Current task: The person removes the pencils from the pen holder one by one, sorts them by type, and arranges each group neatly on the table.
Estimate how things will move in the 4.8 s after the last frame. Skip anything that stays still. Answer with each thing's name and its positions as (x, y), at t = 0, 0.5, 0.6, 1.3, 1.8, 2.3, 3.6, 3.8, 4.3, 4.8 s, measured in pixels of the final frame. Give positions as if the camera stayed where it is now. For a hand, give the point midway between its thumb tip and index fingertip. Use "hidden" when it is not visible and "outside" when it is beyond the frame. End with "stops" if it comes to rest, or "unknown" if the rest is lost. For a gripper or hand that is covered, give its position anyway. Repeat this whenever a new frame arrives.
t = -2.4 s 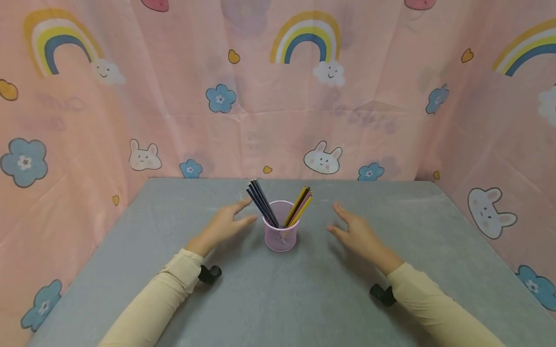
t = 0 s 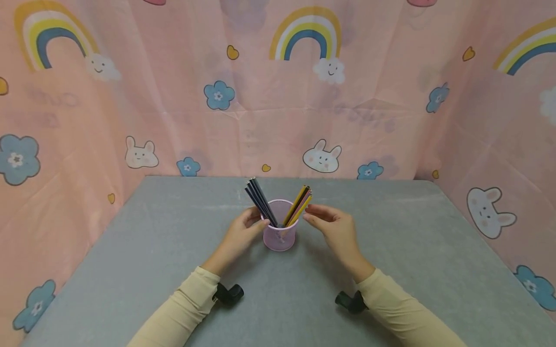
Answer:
yellow pencil with blue eraser: (299, 213) (298, 213) (299, 213) (299, 212) (303, 209) (306, 209) (316, 204) (319, 205) (324, 206) (332, 208)
right hand: (315, 211) (311, 207) (310, 207) (313, 204) (322, 200) (324, 198) (338, 194) (341, 194) (345, 195) (352, 197)

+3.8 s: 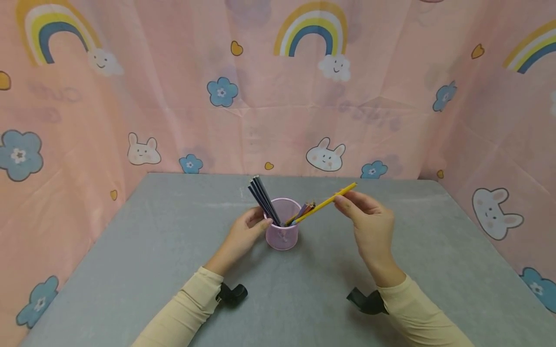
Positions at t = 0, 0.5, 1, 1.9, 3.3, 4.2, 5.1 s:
yellow pencil with blue eraser: (323, 204) (329, 206) (336, 208) (337, 210) (328, 225) (323, 232) (323, 234)
right hand: (346, 194) (350, 195) (357, 197) (347, 190) (332, 203) (327, 212) (327, 215)

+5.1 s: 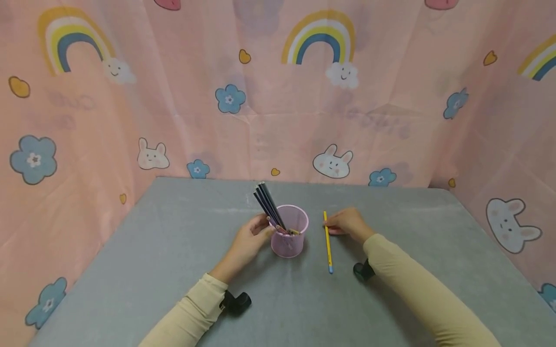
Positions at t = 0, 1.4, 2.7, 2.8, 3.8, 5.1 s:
yellow pencil with blue eraser: (295, 232) (295, 232) (295, 232) (295, 232) (296, 233) (306, 218)
right hand: (334, 222) (332, 216) (311, 229) (309, 230) (302, 232) (317, 204)

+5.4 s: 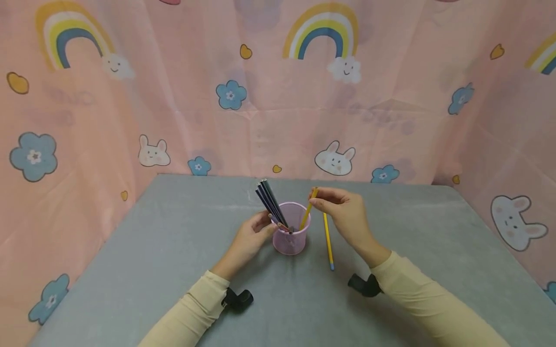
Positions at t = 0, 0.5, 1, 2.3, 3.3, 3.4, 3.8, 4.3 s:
yellow pencil with blue eraser: (308, 210) (313, 204) (321, 196) (345, 211) (346, 231) (345, 233) (345, 236) (342, 239)
right hand: (319, 195) (328, 184) (337, 175) (353, 183) (349, 200) (348, 200) (348, 207) (345, 212)

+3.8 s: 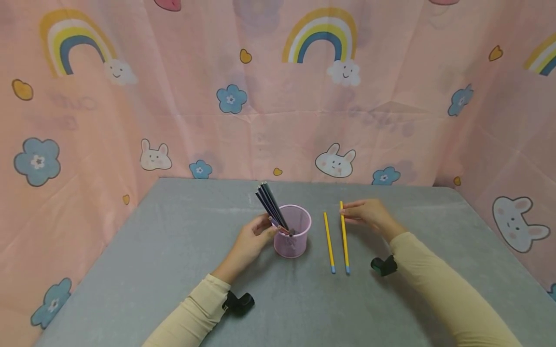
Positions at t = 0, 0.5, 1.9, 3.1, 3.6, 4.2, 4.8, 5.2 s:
right hand: (348, 209) (346, 213) (349, 211) (321, 220) (310, 229) (301, 231) stops

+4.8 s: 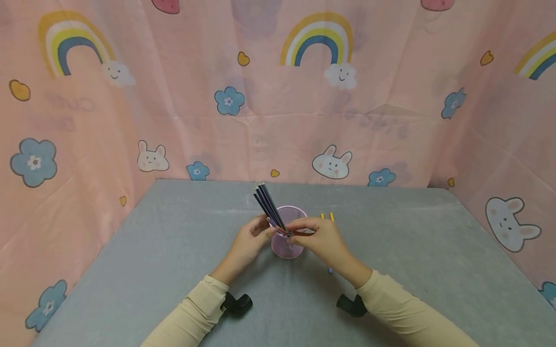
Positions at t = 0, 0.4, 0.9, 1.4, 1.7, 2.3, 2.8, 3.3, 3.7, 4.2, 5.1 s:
black pencil with eraser: (289, 233) (290, 232) (297, 219) (302, 207) (308, 200) (326, 197) (337, 206) (347, 211) (354, 218) (354, 229) (350, 239)
right hand: (294, 232) (295, 231) (305, 213) (311, 198) (317, 191) (335, 187) (345, 190) (354, 192) (359, 194) (358, 201) (352, 215)

